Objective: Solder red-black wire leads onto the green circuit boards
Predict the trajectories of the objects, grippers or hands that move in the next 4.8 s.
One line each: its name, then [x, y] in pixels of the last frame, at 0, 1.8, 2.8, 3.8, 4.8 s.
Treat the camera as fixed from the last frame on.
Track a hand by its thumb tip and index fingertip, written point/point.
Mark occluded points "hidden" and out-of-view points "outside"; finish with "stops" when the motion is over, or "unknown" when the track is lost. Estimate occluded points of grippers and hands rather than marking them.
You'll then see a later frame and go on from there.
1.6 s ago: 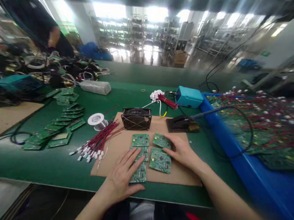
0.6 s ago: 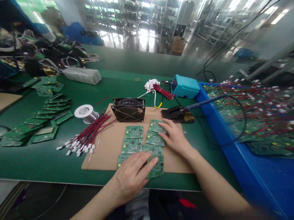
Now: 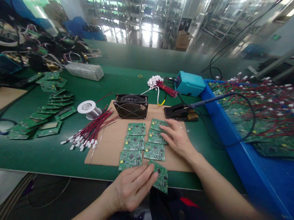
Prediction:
green circuit board: [158, 175] [125, 129] stops
green circuit board: hidden hidden hidden [47, 130] [122, 147]
green circuit board: [66, 113] [66, 113] [65, 121] [67, 126] [73, 126]
green circuit board: [159, 125] [168, 130] stops
green circuit board: [157, 137] hidden hidden hidden [160, 144]
left hand: [147, 184]/[156, 175] [68, 117]/[63, 113] [64, 125]/[59, 124] [39, 139]/[34, 135] [74, 131]/[73, 121]
right hand: [162, 133]/[159, 127] [146, 150]/[138, 140] [145, 150]/[136, 140] [135, 150]/[126, 140] [118, 141]/[115, 142]

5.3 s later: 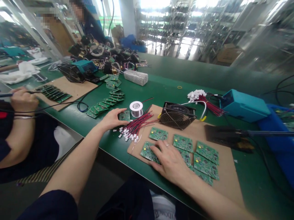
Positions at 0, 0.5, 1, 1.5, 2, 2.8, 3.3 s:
green circuit board: [150, 152] [153, 146] [156, 146] stops
green circuit board: [124, 116] [131, 139] [146, 158] [143, 162] [154, 173] [151, 162] [155, 162]
green circuit board: [203, 177] [203, 177] [203, 177] [203, 177] [203, 177] [197, 182] [196, 181]
left hand: [128, 122]/[126, 110] [136, 144]/[130, 123] [147, 167]/[141, 145] [144, 173]/[130, 153] [146, 190]/[146, 156] [144, 165]/[155, 151] [148, 172]/[164, 139]
right hand: [152, 161]/[151, 150] [154, 151]/[153, 147] [154, 155]/[150, 154] [163, 150]/[159, 151] [159, 163]/[160, 162] [184, 189]/[185, 160] [185, 185]/[185, 156]

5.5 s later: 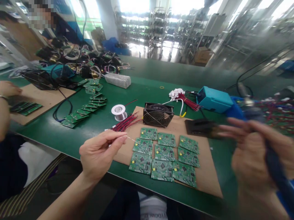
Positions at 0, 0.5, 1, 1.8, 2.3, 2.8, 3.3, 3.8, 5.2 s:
blue soldering iron: [269, 150] [174, 145] [158, 158] [169, 142] [165, 144] stops
strand of silver solder wire: [132, 139] [139, 150] [143, 173] [130, 140] [130, 143] stops
left hand: [122, 137]/[124, 135] [128, 147]/[131, 145] [135, 169]/[136, 176] [124, 144]/[123, 147] [125, 143]/[124, 147] stops
right hand: [232, 137]/[227, 131] [162, 153]/[158, 152] [158, 164]/[154, 166] [173, 139]/[169, 139] [168, 143]/[163, 141] stops

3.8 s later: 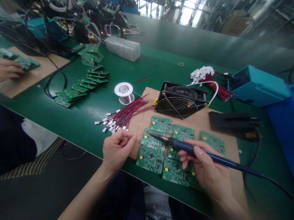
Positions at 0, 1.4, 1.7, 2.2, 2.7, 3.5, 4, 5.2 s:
blue soldering iron: [188, 148] [188, 148] [188, 148] [197, 155] [189, 171] [187, 171] [189, 169] [186, 171]
strand of silver solder wire: [139, 134] [140, 135] [140, 135] [134, 140] [134, 156] [136, 153] [135, 155] [138, 153]
left hand: [133, 136]/[132, 140] [135, 135]/[134, 140] [136, 135]/[134, 140] [130, 143]/[129, 147] [130, 154]/[129, 159] [133, 153]/[131, 159] [132, 153]/[130, 159] [135, 153]/[133, 159]
right hand: [193, 145]/[185, 141] [192, 146]/[184, 143] [190, 145]/[182, 143] [204, 153]/[198, 152] [195, 168]/[191, 166] [191, 169]/[187, 166] [196, 168]/[191, 167] [192, 168]/[186, 167]

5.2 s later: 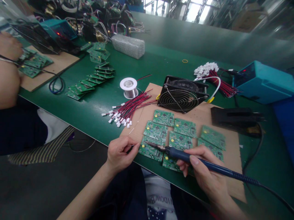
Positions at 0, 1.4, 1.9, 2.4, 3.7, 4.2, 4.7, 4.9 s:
blue soldering iron: [185, 157] [184, 156] hidden hidden [276, 156] [206, 153] [194, 154] [207, 150]
strand of silver solder wire: [141, 142] [140, 143] [132, 147] stops
red-black wire lead: hidden hidden hidden [124, 114] [155, 144] [176, 169] [167, 172] [155, 149]
left hand: [138, 142]/[136, 147] [138, 142]/[136, 148] [118, 144]/[122, 144] [126, 114]/[124, 116] [149, 148]/[153, 147] [163, 167]/[173, 169] [173, 171]/[176, 181] [158, 142]/[161, 148]

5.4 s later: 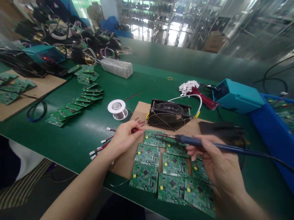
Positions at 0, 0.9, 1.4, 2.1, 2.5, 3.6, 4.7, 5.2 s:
blue soldering iron: [198, 142] [182, 140] [182, 141] [183, 140] [182, 141] [185, 140] [183, 141] [182, 141]
right hand: [202, 138]/[195, 138] [185, 137]/[181, 138] [185, 138]/[180, 138] [188, 137]/[183, 137] [185, 138]/[180, 138] [188, 136]/[184, 137] [186, 137]/[182, 138] [184, 138]/[180, 139]

